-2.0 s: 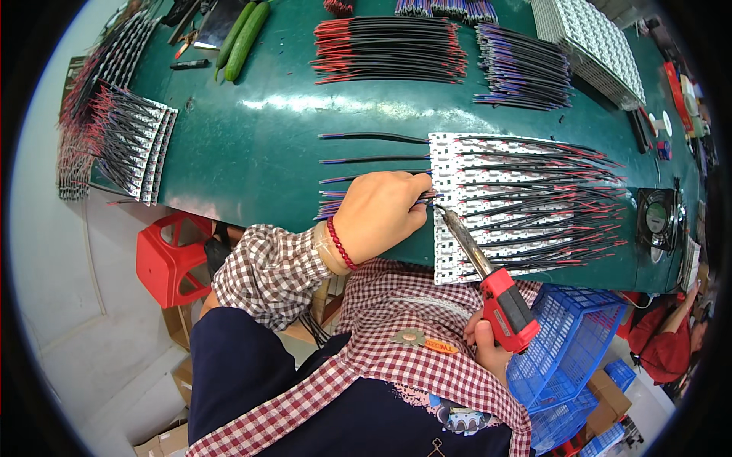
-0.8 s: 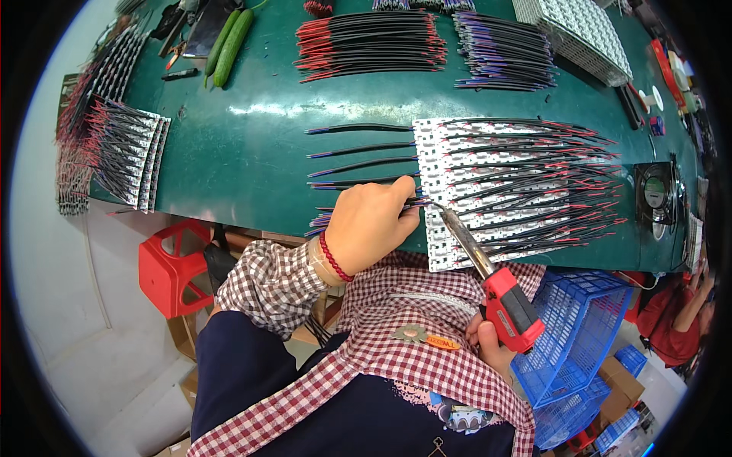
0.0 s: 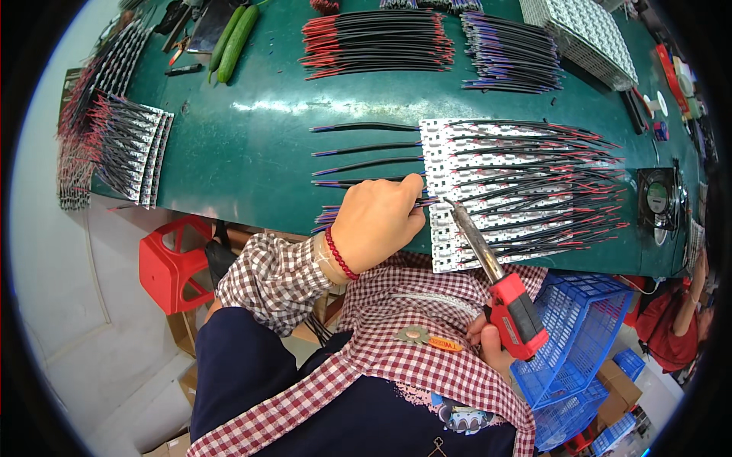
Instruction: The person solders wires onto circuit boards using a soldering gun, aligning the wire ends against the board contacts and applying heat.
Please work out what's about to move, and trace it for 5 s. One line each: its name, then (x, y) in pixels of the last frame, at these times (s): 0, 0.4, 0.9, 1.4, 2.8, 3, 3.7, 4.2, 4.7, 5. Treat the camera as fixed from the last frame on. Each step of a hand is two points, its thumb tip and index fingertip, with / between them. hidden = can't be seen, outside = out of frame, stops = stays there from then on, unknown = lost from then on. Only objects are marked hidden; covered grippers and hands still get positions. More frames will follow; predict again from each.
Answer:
red soldering gun: (515, 310) (506, 307) (500, 307) (502, 305) (504, 313) stops
right hand: (479, 326)/(476, 327) (471, 327)/(471, 327) (468, 324)/(467, 326) (471, 323)/(467, 326) (475, 331)/(473, 334) (472, 332)/(471, 335) (466, 338)/(473, 330) (469, 338)/(472, 332) stops

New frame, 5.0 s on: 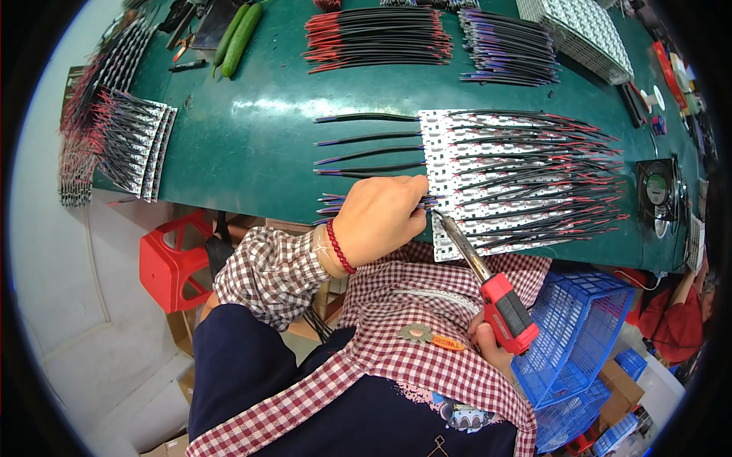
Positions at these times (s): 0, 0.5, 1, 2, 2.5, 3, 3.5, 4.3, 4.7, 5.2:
red soldering gun: (506, 307) (520, 318) (516, 324) (506, 316) (510, 319) (504, 316) (505, 317) (506, 311) (515, 318) (523, 326)
handful of black wires with blue tips: (374, 205) (369, 209) (375, 218) (379, 218) (377, 217) (379, 217) (378, 216) (377, 223) (377, 222) (372, 216)
left hand: (419, 208)/(413, 196) (411, 215)/(412, 197) (419, 224)/(406, 215) (422, 222)/(410, 213) (422, 221)/(410, 213) (422, 223)/(414, 213) (422, 222)/(412, 214) (421, 222)/(411, 211) (421, 220)/(408, 211) (414, 204)/(408, 197)
right hand: (474, 326)/(474, 327) (488, 335)/(483, 333) (486, 341)/(489, 321) (475, 334)/(475, 333) (480, 339)/(483, 321) (473, 335)/(475, 328) (474, 335)/(475, 330) (476, 330)/(475, 330) (483, 332)/(479, 332) (495, 342)/(494, 323)

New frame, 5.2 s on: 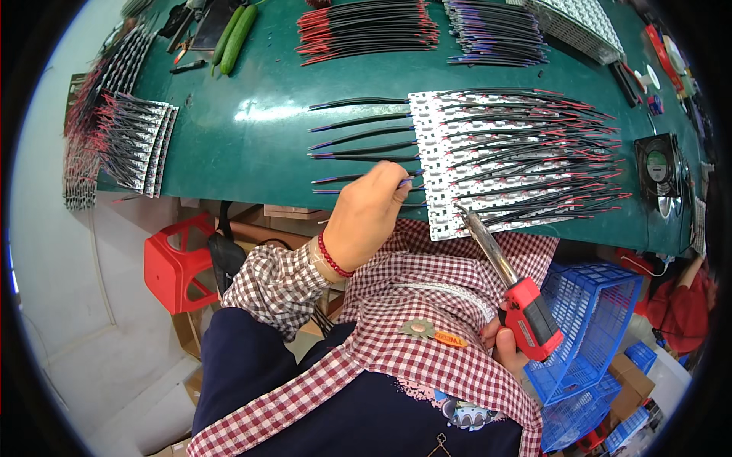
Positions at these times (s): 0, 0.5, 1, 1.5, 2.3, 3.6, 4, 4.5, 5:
red soldering gun: (530, 313) (515, 311) (511, 311) (509, 309) (509, 309) (510, 308) (510, 308) (527, 312) (561, 306)
handful of black wires with blue tips: (368, 203) (371, 220) (372, 219) (373, 218) (372, 217) hidden (373, 219) (372, 222) (280, 132)
left hand: (410, 190)/(404, 183) (414, 225)/(410, 215) (417, 222)/(412, 213) stops
right hand: (501, 332)/(499, 312) (488, 331)/(489, 314) (478, 333)/(480, 329) (482, 328)/(480, 325) (482, 328)/(480, 327) (483, 325)/(479, 325) (483, 329)/(481, 320) (496, 329)/(494, 317) (536, 321)/(535, 293)

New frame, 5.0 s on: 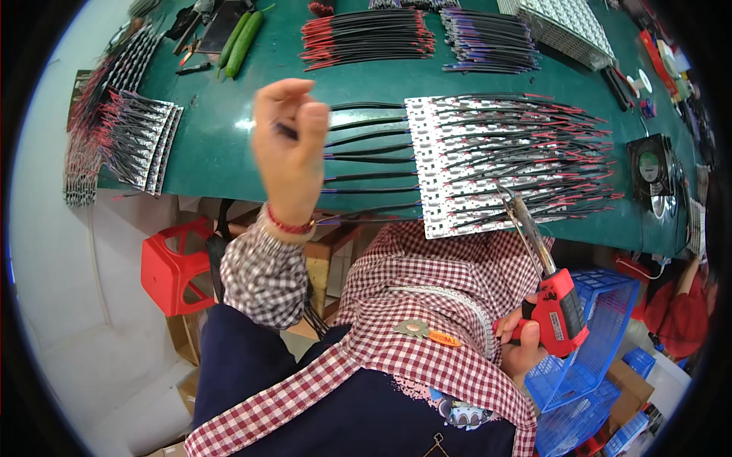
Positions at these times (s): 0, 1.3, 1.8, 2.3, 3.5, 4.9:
red soldering gun: (557, 308) (513, 320) (512, 322) (515, 321) (508, 322) (577, 319)
handful of black wires with blue tips: (287, 130) (377, 233) (378, 231) (377, 230) (379, 232) (309, 166)
left hand: (308, 100)/(305, 83) (415, 231)/(406, 228) (416, 232)/(409, 225) (417, 231)/(408, 224) (414, 234)/(407, 229) (333, 171)/(316, 178)
right hand: (532, 323)/(531, 297) (485, 339)/(485, 331) (479, 340)/(479, 339) (482, 341)/(483, 336) (479, 341)/(480, 341) (558, 330)/(555, 302)

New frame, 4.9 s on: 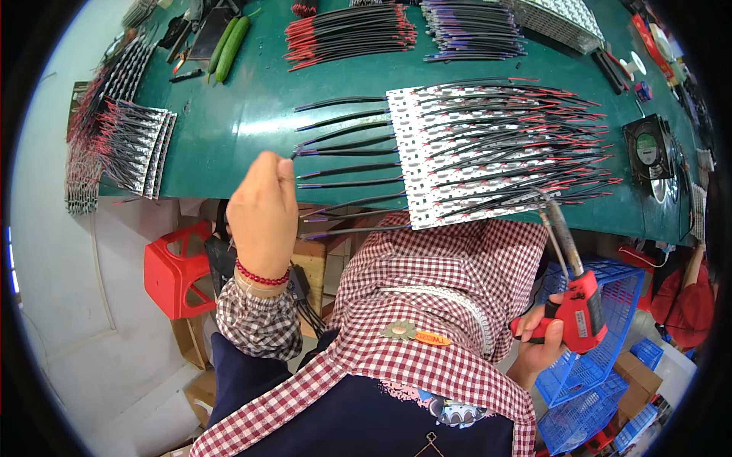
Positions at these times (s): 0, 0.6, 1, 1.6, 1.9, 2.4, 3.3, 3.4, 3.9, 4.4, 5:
red soldering gun: (579, 310) (623, 319) (639, 311) (623, 259) (473, 160) (648, 237) (638, 207) (597, 162) (516, 109) (650, 219) (576, 175)
handful of black wires with blue tips: (286, 163) (451, 162) (453, 154) (396, 179) (266, 189) (417, 104) (409, 93) (374, 100) (421, 82) (418, 54) (443, 32)
left hand: (309, 167)/(294, 176) (447, 191)/(445, 164) (449, 183)/(449, 160) (412, 170)/(401, 147) (288, 185)/(279, 185) (442, 137)/(432, 86) (421, 99)/(414, 91) (379, 86)/(369, 86) (421, 83)/(412, 73) (423, 61)/(412, 56) (446, 55)/(449, 38)
right hand: (558, 322)/(554, 293) (609, 328)/(607, 295) (629, 316)/(624, 277) (608, 266)/(597, 229) (455, 188)/(440, 150) (632, 236)/(633, 207) (615, 211)/(608, 175) (570, 174)/(553, 134) (498, 121)/(479, 100) (635, 220)/(625, 191) (568, 193)/(549, 177)

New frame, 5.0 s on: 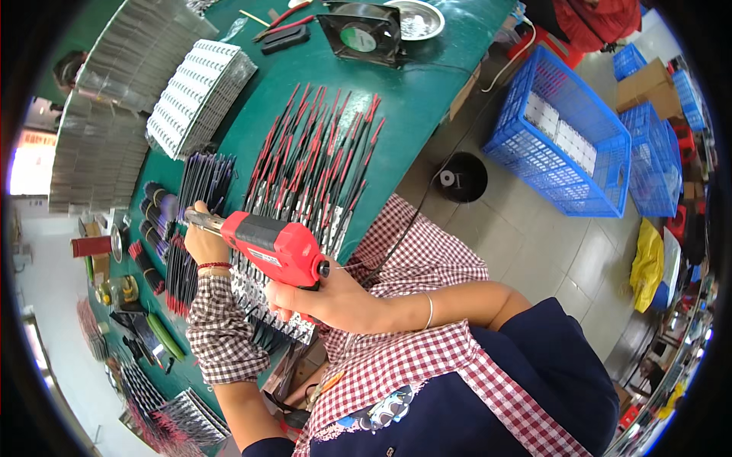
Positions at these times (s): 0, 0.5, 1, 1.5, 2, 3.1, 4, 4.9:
red soldering gun: (278, 251) (291, 237) (334, 192) (352, 187) (379, 184) (344, 227) (281, 264) (311, 259)
handful of black wires with blue tips: (199, 211) (203, 205) (147, 270) (180, 272) (179, 261) (226, 287) (230, 291) (230, 297)
left hand: (217, 215)/(205, 207) (216, 208)/(206, 204) (159, 257)/(167, 247) (164, 269)/(173, 262) (183, 253)/(176, 248) (230, 285)/(217, 285) (235, 287)/(231, 286) (239, 285)/(232, 285)
right hand: (270, 297)/(267, 288) (281, 280)/(281, 274) (309, 234)/(305, 224) (331, 232)/(319, 209) (368, 212)/(348, 191) (340, 253)/(331, 227) (290, 293)/(302, 302) (318, 290)/(317, 279)

